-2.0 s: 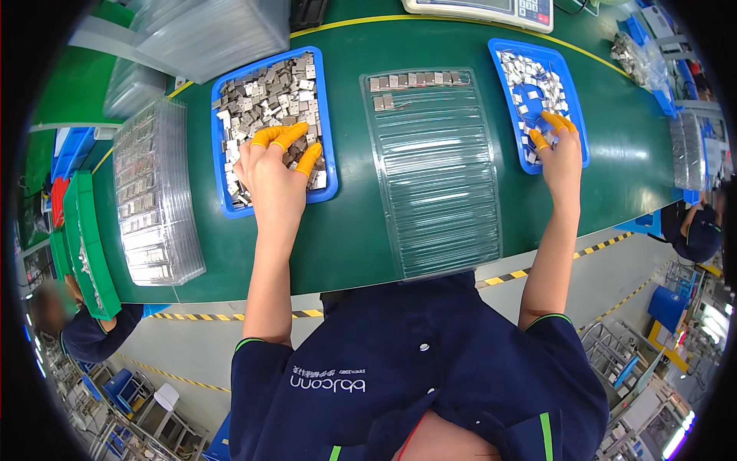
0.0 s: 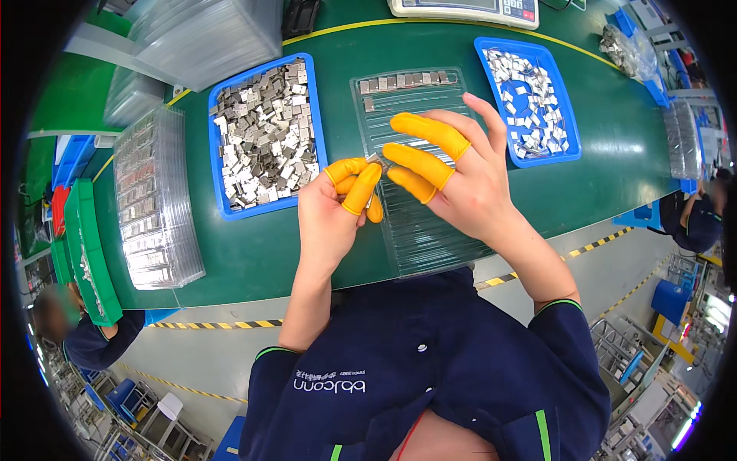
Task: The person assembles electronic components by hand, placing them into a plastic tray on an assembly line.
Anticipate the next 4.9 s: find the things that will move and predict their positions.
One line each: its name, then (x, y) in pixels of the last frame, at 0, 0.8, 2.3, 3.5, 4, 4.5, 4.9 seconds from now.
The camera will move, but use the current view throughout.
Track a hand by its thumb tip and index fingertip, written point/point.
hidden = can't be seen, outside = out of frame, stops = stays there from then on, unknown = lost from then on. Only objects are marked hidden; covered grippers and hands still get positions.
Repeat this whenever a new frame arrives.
metal-cased component with wires: (374, 160) (366, 157) (377, 104) stops
small metal shell: hidden hidden (365, 148) (396, 161) (410, 163) (415, 162) (415, 167)
white insert with wires: hidden hidden hidden hidden (510, 107) (494, 116) (433, 161)
left hand: (375, 173)/(380, 167) (365, 165)/(376, 163) (361, 161)/(362, 142) (386, 168)/(384, 152) (401, 172)/(399, 152) stops
right hand: (408, 168)/(401, 156) (429, 133)/(431, 121) (521, 113)/(522, 102) (542, 122)/(546, 115) (524, 113)/(533, 107) (507, 125)/(509, 111) (452, 166)/(448, 148)

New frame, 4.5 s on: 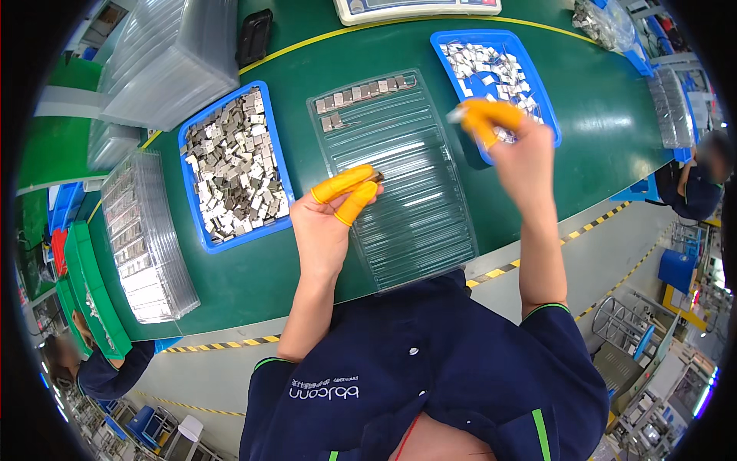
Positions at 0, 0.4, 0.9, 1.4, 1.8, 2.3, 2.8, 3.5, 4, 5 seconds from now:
small metal shell: (377, 177) (376, 183) (376, 188) (385, 215) (357, 176) (345, 117) stops
white insert with wires: (456, 115) (393, 175) (388, 182) (390, 213) hidden hidden hidden hidden hidden hidden
small metal shell: hidden hidden hidden hidden hidden hidden hidden (258, 179) (354, 180) (381, 208)
white insert with wires: hidden hidden hidden hidden hidden hidden hidden (507, 121) (441, 138) (387, 210)
left hand: (365, 188)/(364, 166) (367, 192)/(365, 171) (366, 200)/(365, 176) (372, 221)/(375, 200) (351, 191)/(343, 170) (281, 210)/(270, 193) (268, 201)/(251, 185) (258, 189)/(253, 180) (350, 192)/(350, 170) (371, 213)/(368, 190)
right hand: (471, 123)/(472, 108) (414, 176)/(407, 159) (406, 187)/(398, 167) (395, 217)/(385, 202) (372, 185)/(365, 167) (364, 113)/(356, 105) (471, 88)/(466, 72) (514, 125)/(521, 120) (452, 142)/(448, 125) (384, 215)/(379, 192)

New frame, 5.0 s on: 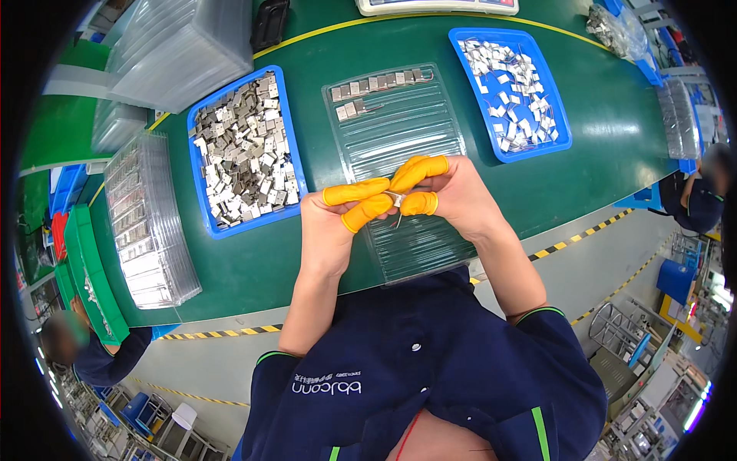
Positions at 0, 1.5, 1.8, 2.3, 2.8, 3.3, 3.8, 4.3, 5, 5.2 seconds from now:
small metal shell: (394, 198) (370, 104) stops
small metal shell: hidden hidden hidden hidden (279, 154) (314, 157) (350, 152) (366, 161) (378, 169) (380, 171)
white insert with wires: hidden hidden hidden hidden hidden (510, 109) (489, 109) (422, 141) (399, 165) (397, 172)
left hand: (383, 203)/(381, 181) (311, 186)/(290, 155) (249, 220)/(234, 197) (279, 175)/(267, 156) (281, 163)/(269, 154) (308, 167)/(305, 145) (339, 166)/(338, 143) (361, 174)/(354, 151) (368, 177)/(367, 156) (373, 183)/(369, 158)
right hand: (397, 205)/(392, 182) (392, 109)/(390, 95) (390, 102)/(382, 95) (511, 88)/(521, 72) (515, 113)/(518, 103) (521, 115)/(527, 106) (489, 124)/(492, 109) (432, 147)/(425, 129) (407, 176)/(407, 151) (406, 185)/(409, 161)

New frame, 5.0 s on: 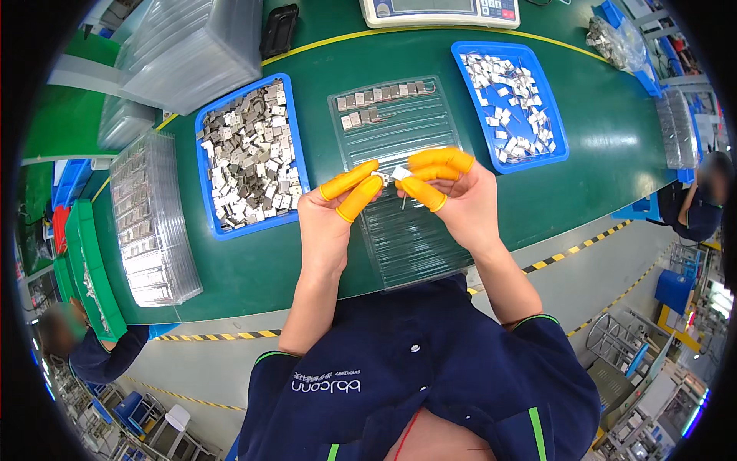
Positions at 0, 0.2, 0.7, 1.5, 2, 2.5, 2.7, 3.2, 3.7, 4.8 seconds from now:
small metal shell: (381, 177) (383, 180) (392, 182) (405, 200) (398, 183) (381, 181) (362, 171) (351, 174) (384, 112) (388, 112)
white insert with wires: (401, 174) (399, 181) (405, 186) (410, 202) hidden hidden hidden hidden hidden hidden
left hand: (371, 185)/(371, 165) (376, 191)/(372, 167) (380, 191)/(377, 168) (390, 206)/(391, 185) (386, 193)/(387, 177) (381, 193)/(378, 195) (362, 183)/(367, 184) (349, 184)/(360, 178) (239, 203)/(259, 200) (260, 154)/(248, 145)
right hand: (408, 185)/(409, 161) (407, 193)/(410, 171) (413, 203)/(417, 179) (413, 206)/(408, 187) (406, 193)/(403, 178) (407, 202)/(390, 175) (429, 172)/(420, 143) (375, 184)/(374, 176) (407, 118)/(401, 104) (511, 127)/(520, 119)

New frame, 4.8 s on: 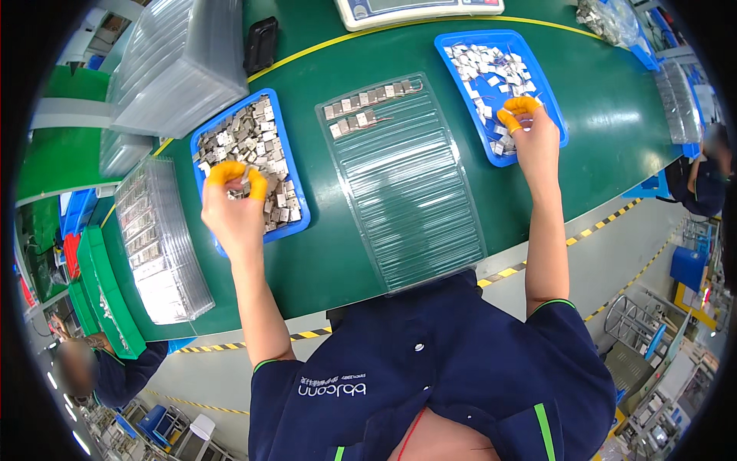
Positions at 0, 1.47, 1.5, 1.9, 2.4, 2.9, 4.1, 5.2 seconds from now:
small metal shell: (246, 175) (397, 186) (397, 186) (394, 188) (400, 212) (388, 185) (374, 115) (375, 115)
white insert with wires: (506, 109) (402, 180) (402, 180) (396, 184) hidden hidden hidden hidden
left hand: (252, 173)/(239, 166) (386, 192)/(385, 171) (388, 194)/(388, 173) (383, 201)/(383, 183) (386, 218)/(388, 198) (377, 186)/(387, 195) (303, 231)/(300, 226) (313, 195)/(299, 192)
right hand: (502, 115)/(510, 105) (420, 181)/(415, 161) (419, 184)/(414, 163) (411, 197)/(407, 180) (403, 222)/(394, 206) (403, 195)/(387, 158) (400, 117)/(391, 104) (513, 110)/(516, 97)

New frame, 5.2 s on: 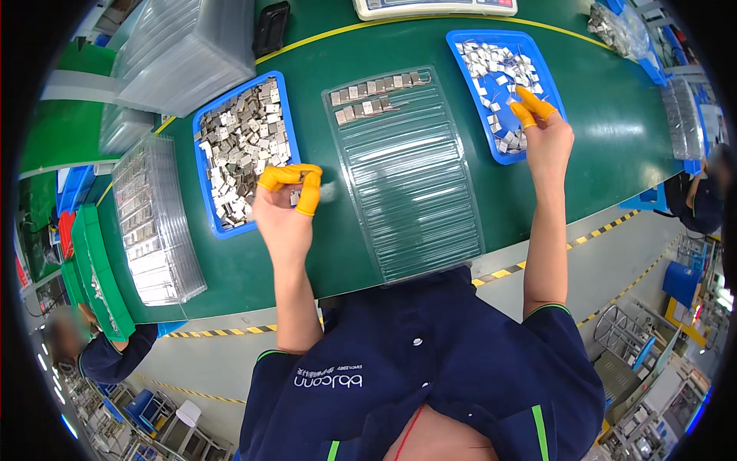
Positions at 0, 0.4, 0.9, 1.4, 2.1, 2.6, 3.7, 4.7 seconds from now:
small metal shell: (306, 173) (344, 167) (381, 171) (384, 178) (400, 215) (384, 177) (400, 109) (399, 102)
white insert with wires: (512, 97) (491, 118) (409, 165) (400, 170) hidden hidden hidden hidden
left hand: (318, 179)/(304, 175) (355, 174)/(337, 169) (380, 186)/(373, 162) (380, 192)/(374, 169) (397, 224)/(397, 204) (381, 186)/(389, 186) (340, 182)/(366, 182) (272, 190)/(265, 172)
right hand: (523, 112)/(527, 100) (495, 122)/(499, 100) (415, 174)/(413, 154) (411, 177)/(412, 155) (412, 228)/(414, 209) (409, 193)/(407, 173) (418, 117)/(418, 106) (502, 114)/(507, 104)

